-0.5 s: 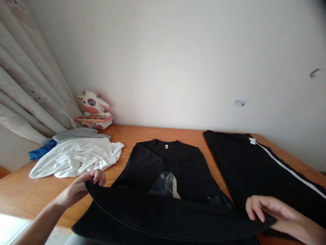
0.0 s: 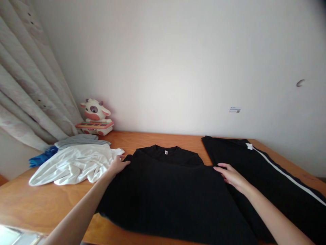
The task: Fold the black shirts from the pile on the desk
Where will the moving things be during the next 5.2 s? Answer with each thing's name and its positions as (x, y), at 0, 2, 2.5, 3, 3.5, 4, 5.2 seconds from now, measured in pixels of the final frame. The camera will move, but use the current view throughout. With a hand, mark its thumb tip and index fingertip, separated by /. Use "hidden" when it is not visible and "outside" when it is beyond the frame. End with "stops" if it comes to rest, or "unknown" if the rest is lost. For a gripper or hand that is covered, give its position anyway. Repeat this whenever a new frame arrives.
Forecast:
black T-shirt: (171, 194) (165, 187) (164, 191) stops
right hand: (212, 167)/(213, 166) (238, 209)/(238, 209) (211, 209)/(208, 197) (161, 156)/(158, 153) (168, 162)/(163, 159) (168, 164)/(164, 160) (177, 170)/(179, 160)

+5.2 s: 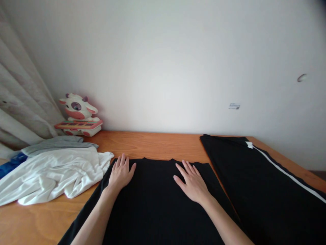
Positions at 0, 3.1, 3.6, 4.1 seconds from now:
black T-shirt: (155, 203) (158, 202) (159, 198) (167, 191)
right hand: (175, 176)/(177, 164) (230, 216)/(228, 209) unknown

